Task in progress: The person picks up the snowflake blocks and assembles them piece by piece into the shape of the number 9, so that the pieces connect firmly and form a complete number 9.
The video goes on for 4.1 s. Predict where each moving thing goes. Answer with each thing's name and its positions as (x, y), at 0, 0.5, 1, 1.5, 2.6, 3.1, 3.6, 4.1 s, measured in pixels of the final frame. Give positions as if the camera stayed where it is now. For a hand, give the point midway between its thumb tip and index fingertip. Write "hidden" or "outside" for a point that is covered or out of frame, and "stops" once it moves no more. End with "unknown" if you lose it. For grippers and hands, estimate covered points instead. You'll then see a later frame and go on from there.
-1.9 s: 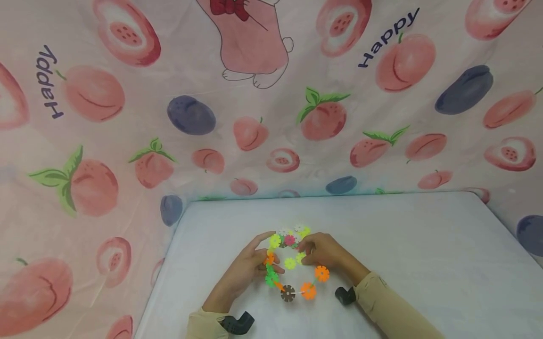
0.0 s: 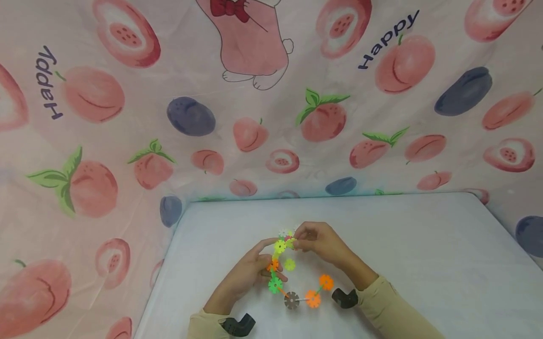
yellow snowflake block: (289, 243) (290, 244) (289, 246) (289, 244) (280, 240) stops
right hand: (294, 243) (294, 246) (295, 249) (294, 248) (302, 231) (309, 234) (308, 240) (309, 241)

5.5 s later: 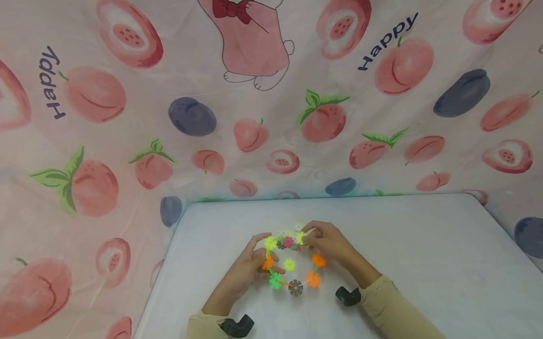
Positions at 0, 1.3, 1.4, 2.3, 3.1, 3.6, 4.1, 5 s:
yellow snowflake block: (278, 240) (281, 239) (282, 240) (282, 241) (283, 243) (278, 245) (273, 249) (258, 247)
yellow snowflake block: (300, 237) (293, 233) (293, 233) (291, 237) (290, 239) (285, 240) (279, 242) (262, 240)
right hand: (303, 237) (295, 232) (294, 231) (292, 237) (291, 239) (288, 239) (288, 238) (299, 241)

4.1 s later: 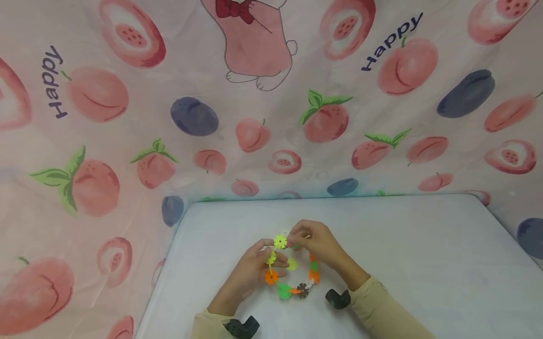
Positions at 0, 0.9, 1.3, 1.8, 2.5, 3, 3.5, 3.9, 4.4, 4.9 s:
curved chain of multicolored snowflake blocks: (300, 290) (290, 285) (291, 283) (295, 287) (294, 290) (295, 294) (297, 298) stops
yellow snowflake block: (275, 250) (260, 248) (261, 245) (264, 247) (265, 251) (268, 254) (271, 255) stops
yellow snowflake block: (281, 242) (264, 240) (265, 235) (267, 239) (269, 241) (272, 243) (276, 245) stops
yellow snowflake block: (292, 265) (292, 265) (292, 265) (293, 264) (300, 248) (297, 239) (292, 242) stops
left hand: (279, 245) (263, 242) (262, 239) (265, 237) (266, 240) (270, 244) (273, 245) stops
right hand: (290, 239) (300, 241) (292, 261) (294, 263) (304, 244) (303, 239) (296, 241) (294, 242) (293, 243) (295, 247)

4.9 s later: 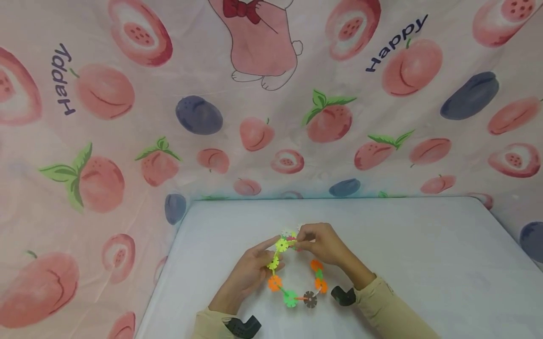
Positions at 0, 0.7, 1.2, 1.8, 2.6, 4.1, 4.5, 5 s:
yellow snowflake block: (290, 242) (291, 246) (290, 243) (285, 247) (270, 244) (273, 243) stops
right hand: (297, 246) (299, 249) (294, 245) (288, 247) (308, 223) (307, 240) (310, 234) (305, 229)

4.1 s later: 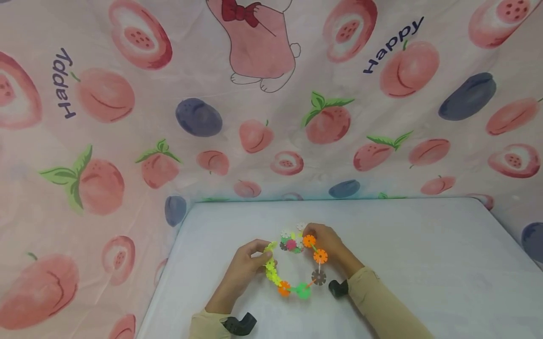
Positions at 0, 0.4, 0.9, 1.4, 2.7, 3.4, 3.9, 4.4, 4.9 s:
curved chain of multicolored snowflake blocks: (304, 291) (301, 291) (299, 296) (298, 298) (299, 299) (308, 298) (310, 297) (306, 293) (290, 290)
white snowflake block: (300, 242) (303, 233) (301, 232) (288, 244) (284, 245) (282, 247) (281, 249) (277, 245) (262, 243)
left hand: (275, 249) (275, 249) (277, 250) (278, 249) (280, 250) (282, 245) (283, 248) (279, 247) (265, 243)
right hand: (307, 241) (310, 236) (305, 231) (293, 241) (289, 243) (287, 243) (287, 245) (293, 242) (302, 236)

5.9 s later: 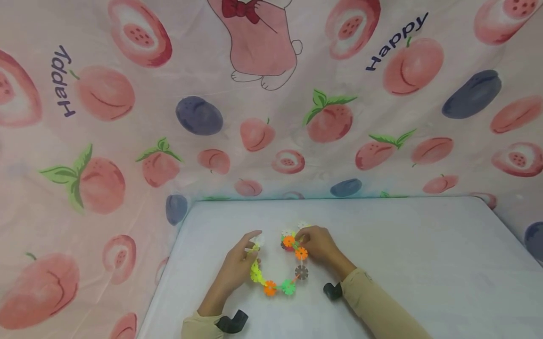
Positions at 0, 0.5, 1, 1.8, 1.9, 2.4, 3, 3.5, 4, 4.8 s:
curved chain of multicolored snowflake blocks: (288, 286) (293, 288) (303, 290) (309, 294) (310, 294) (310, 297) (315, 299) (315, 307) (313, 299) (316, 294)
white snowflake block: (259, 240) (262, 241) (270, 244) (275, 246) (275, 246) (277, 248) (279, 249) (283, 254) (280, 249) (278, 249)
green snowflake block: (296, 244) (300, 240) (299, 234) (286, 240) (286, 240) (286, 242) (287, 241) (291, 248) (287, 243) (287, 242)
left hand: (261, 241) (265, 242) (272, 246) (277, 249) (278, 249) (278, 249) (282, 251) (285, 257) (283, 251) (280, 251)
right hand: (301, 243) (303, 239) (305, 233) (292, 240) (292, 241) (291, 245) (297, 249) (300, 254) (304, 243) (306, 241)

